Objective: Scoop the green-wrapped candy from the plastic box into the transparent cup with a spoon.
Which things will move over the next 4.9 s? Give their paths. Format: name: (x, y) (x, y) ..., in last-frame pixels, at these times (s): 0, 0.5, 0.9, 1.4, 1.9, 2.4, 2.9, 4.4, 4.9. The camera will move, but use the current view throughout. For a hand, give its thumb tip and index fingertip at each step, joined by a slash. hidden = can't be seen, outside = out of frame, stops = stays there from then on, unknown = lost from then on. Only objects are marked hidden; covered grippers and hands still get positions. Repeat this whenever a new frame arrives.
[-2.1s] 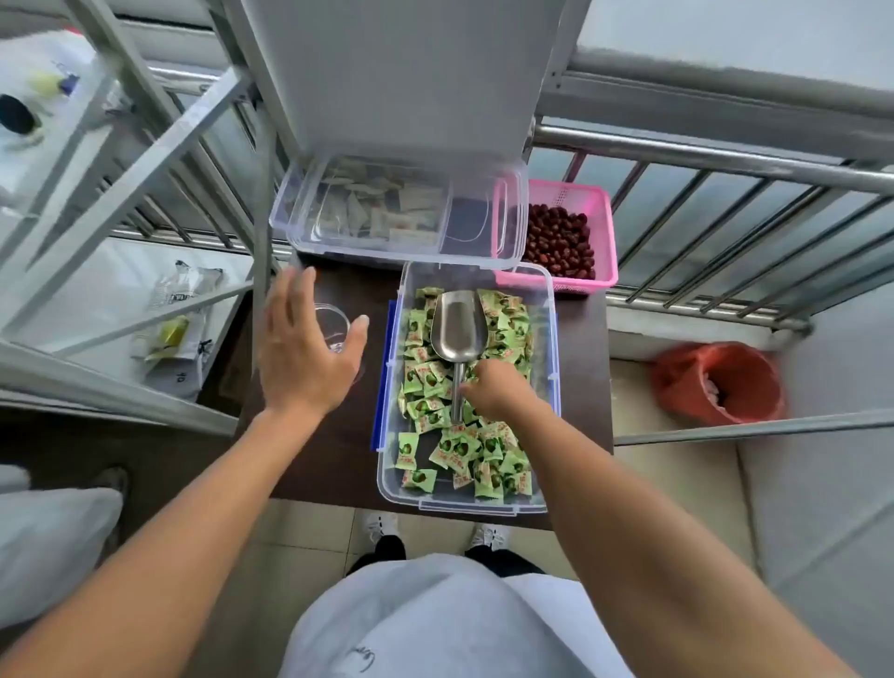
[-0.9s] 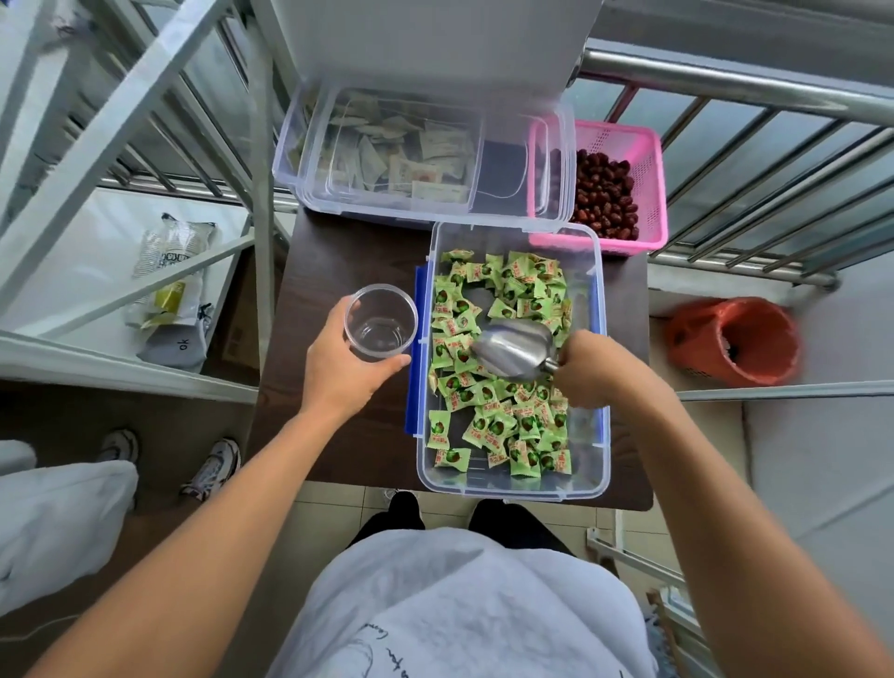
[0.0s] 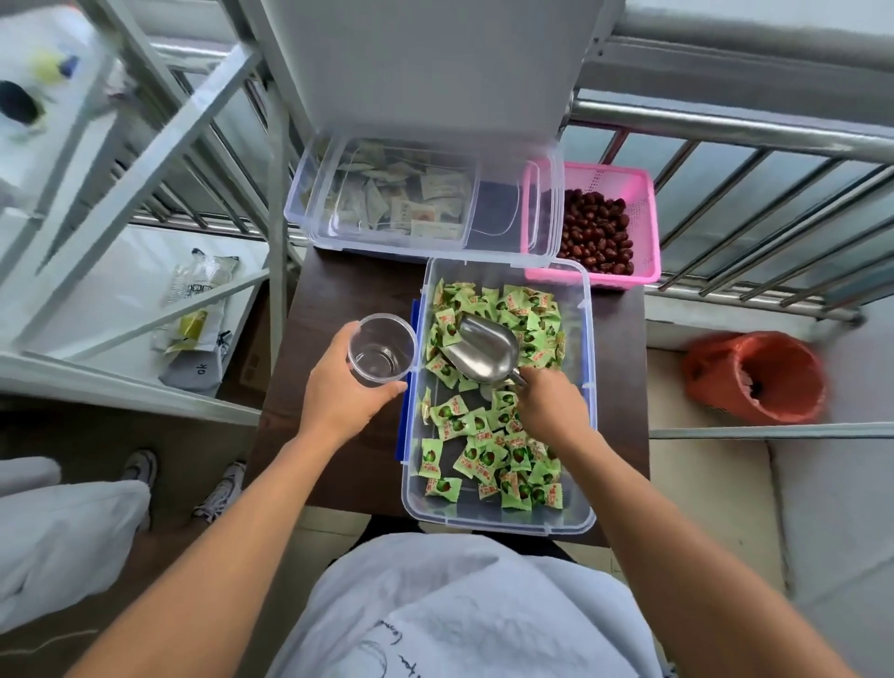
metal scoop: (483, 351) (479, 336) (485, 325) (449, 331) (495, 301) (509, 352) (481, 333) (433, 341) (510, 304)
green-wrapped candy: hidden (451, 326) (448, 312) (406, 343) (377, 356) (381, 363) (381, 360) hidden hidden
green-wrapped candy: hidden hidden hidden hidden hidden hidden (458, 315) (376, 354) (381, 357)
right hand: (532, 388)/(519, 384) (513, 367)/(503, 374) (524, 366)/(513, 355) (521, 342)/(502, 345) (549, 321)/(546, 327) (542, 369)/(547, 393) (522, 368)/(510, 364) (505, 351)/(498, 361) (556, 327)/(553, 340)

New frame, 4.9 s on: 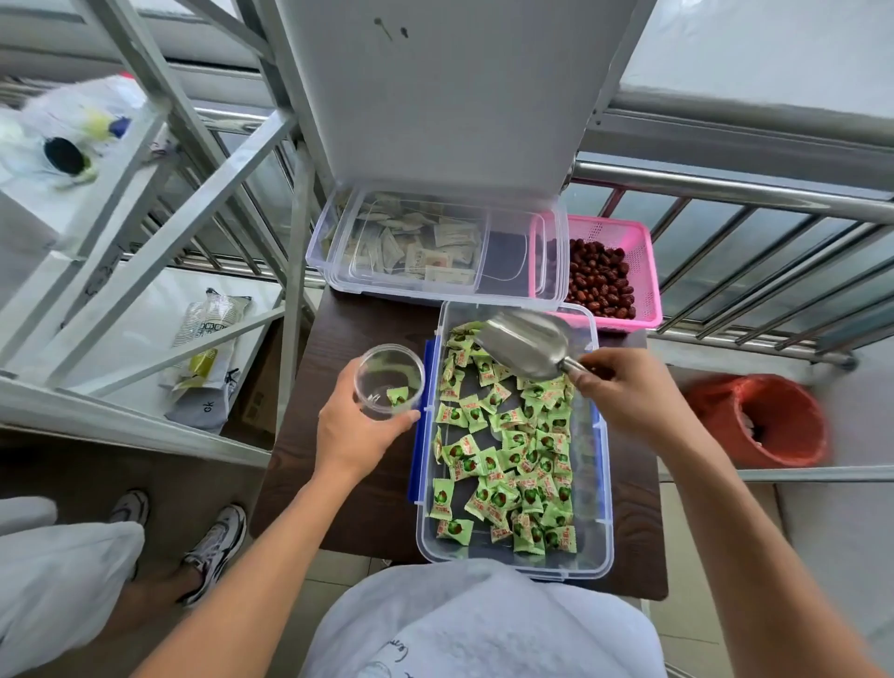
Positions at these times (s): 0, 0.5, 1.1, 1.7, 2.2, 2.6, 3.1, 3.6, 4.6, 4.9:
transparent plastic cup: (388, 383) (380, 369) (400, 380) (403, 381) (405, 382) (398, 384) (388, 378) (361, 378) (401, 389) (401, 393)
metal scoop: (525, 345) (532, 410) (499, 375) (510, 369) (511, 363) (460, 370) (511, 348) (563, 441) (513, 372) (508, 369)
scoopful of green-wrapped candies: hidden hidden (475, 354) (475, 342) (460, 342) (414, 372) (389, 387) hidden hidden hidden
left hand: (416, 415)/(377, 362) (413, 391)/(365, 359) (429, 412)/(395, 361) (428, 414)/(397, 360) (430, 412)/(397, 360) (430, 414)/(382, 355) (421, 408)/(376, 362) (403, 398)/(340, 365) (423, 421)/(369, 364) (423, 427)/(369, 369)
right hand: (570, 368)/(567, 380) (558, 419)/(568, 437) (530, 406)/(522, 409) (548, 402)/(537, 402) (567, 395)/(554, 391) (522, 377)/(531, 394) (562, 365)/(566, 387) (589, 434)/(610, 437) (562, 411)/(549, 408) (547, 400)/(537, 396)

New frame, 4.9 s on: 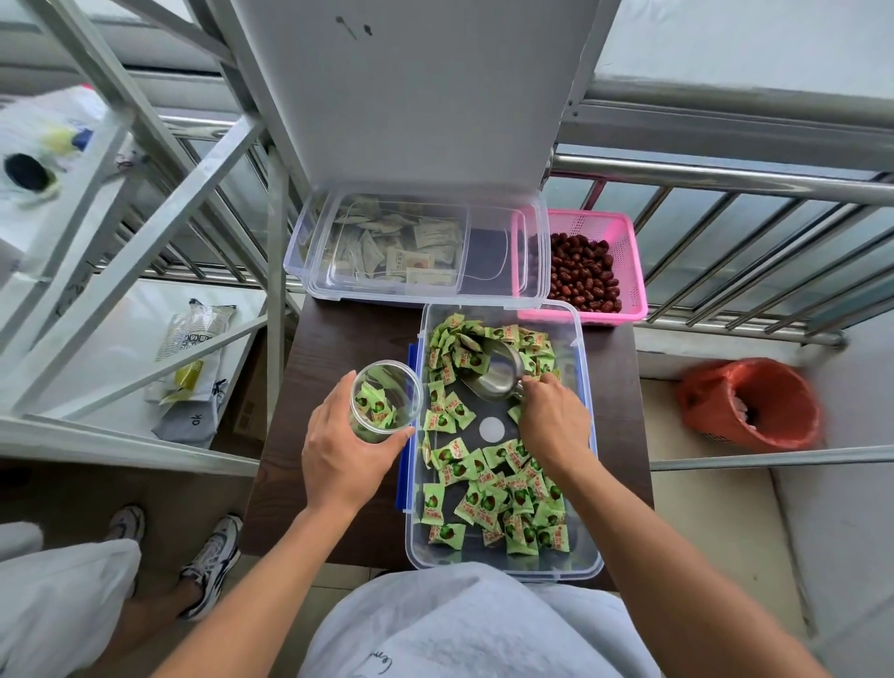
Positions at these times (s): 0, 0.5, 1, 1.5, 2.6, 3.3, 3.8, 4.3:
transparent plastic cup: (384, 401) (385, 397) (388, 396) (381, 401) (351, 396) (390, 390) stops
metal scoop: (493, 370) (504, 373) (518, 385) (439, 397) (526, 425) (494, 413) (486, 412) (476, 404)
scoopful of green-wrapped candies: (468, 352) (479, 356) (479, 367) (408, 403) (356, 406) hidden hidden hidden
left hand: (408, 434)/(350, 378) (409, 429)/(349, 373) (412, 429)/(359, 369) (410, 432)/(361, 369) (389, 424)/(338, 368) (415, 423)/(360, 366) stops
right hand: (533, 400)/(524, 396) (532, 408)/(529, 410) (558, 422)/(554, 407) (485, 403)/(485, 411) (555, 429)/(577, 455) (544, 443)/(538, 444) (534, 435)/(527, 443) (528, 428)/(515, 421)

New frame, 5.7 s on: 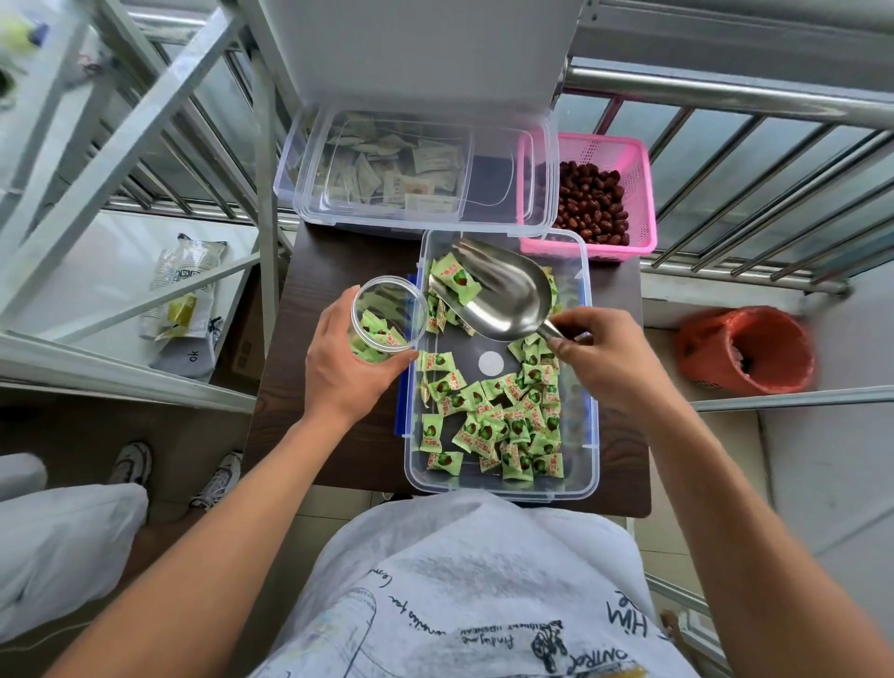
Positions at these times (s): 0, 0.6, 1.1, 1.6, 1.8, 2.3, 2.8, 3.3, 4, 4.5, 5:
transparent plastic cup: (387, 319) (383, 326) (385, 323) (384, 319) (386, 320) (386, 318) (385, 316) (386, 317) (383, 318) (380, 318) (338, 307)
metal scoop: (499, 292) (446, 287) (473, 268) (509, 361) (498, 341) (492, 315) (476, 324) (480, 322) (450, 291) (438, 300) (509, 266)
scoopful of green-wrapped candies: (455, 278) (396, 296) (379, 333) hidden hidden hidden hidden hidden hidden hidden hidden
scoopful of green-wrapped candies: hidden hidden hidden hidden hidden hidden (452, 302) (445, 304) (396, 280) (380, 309) hidden
left hand: (414, 351)/(356, 291) (412, 356)/(355, 295) (415, 354)/(356, 295) (414, 349)/(359, 292) (414, 350)/(359, 293) (413, 349)/(358, 290) (413, 346)/(359, 288) (413, 348)/(358, 289) (417, 347)/(359, 289) (416, 347)/(360, 290) (389, 320)/(318, 289)
right hand: (550, 334)/(539, 325) (524, 318)/(504, 290) (535, 317)/(528, 298) (545, 378)/(553, 397) (531, 369)/(528, 382) (527, 356)/(521, 353) (506, 353)/(499, 357) (514, 357)/(504, 362) (514, 334)/(502, 321) (500, 336)/(486, 302) (550, 319)/(544, 313)

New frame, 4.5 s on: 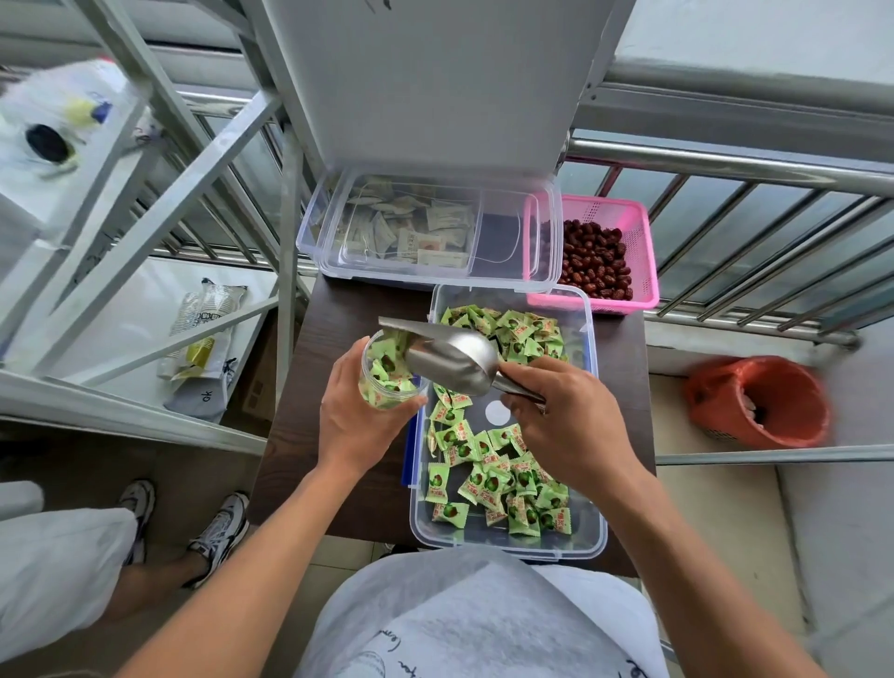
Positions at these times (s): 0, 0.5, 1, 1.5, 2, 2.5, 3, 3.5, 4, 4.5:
transparent plastic cup: (391, 369) (352, 358) (356, 359) (369, 369) (373, 366) (382, 370) (389, 377) stops
metal scoop: (447, 355) (515, 322) (528, 404) (498, 352) (504, 363) (507, 357) (441, 339) (469, 312) (523, 403) (497, 351)
green-wrapped candy: hidden hidden hidden (483, 341) (482, 355) (486, 348) (417, 358) (398, 388) hidden hidden
left hand: (424, 398)/(373, 342) (399, 371)/(333, 340) (398, 371)/(336, 344) (404, 388)/(349, 351) (408, 387)/(354, 345) (419, 395)/(365, 348) (424, 404)/(372, 350) (426, 410)/(374, 355) (423, 403)/(367, 346) (421, 407)/(369, 350)
right hand: (506, 391)/(493, 358) (555, 374)/(549, 368) (557, 418)/(569, 446) (517, 380)/(522, 392) (529, 392)/(525, 412) (545, 392)/(539, 404) (501, 376)/(492, 349) (521, 366)/(519, 337) (553, 418)/(562, 448) (520, 385)/(521, 397)

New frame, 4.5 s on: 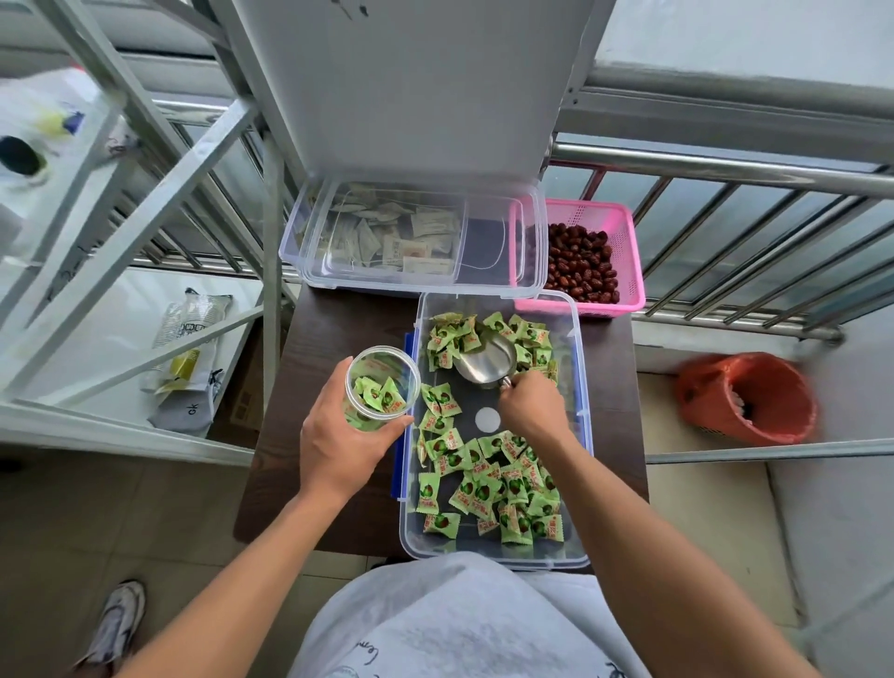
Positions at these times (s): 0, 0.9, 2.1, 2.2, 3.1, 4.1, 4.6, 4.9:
metal scoop: (485, 358) (495, 367) (433, 372) (434, 373) (543, 423) (512, 368) (510, 361) (510, 358)
scoopful of green-wrapped candies: (465, 337) (473, 339) (379, 369) (377, 379) (381, 384) hidden hidden hidden
right hand: (509, 392)/(510, 404) (519, 403)/(509, 404) (495, 381)/(490, 385) (499, 381)/(495, 385) (573, 419)/(590, 429) (535, 406)/(536, 423) (533, 401)/(520, 413) (533, 400)/(519, 407)

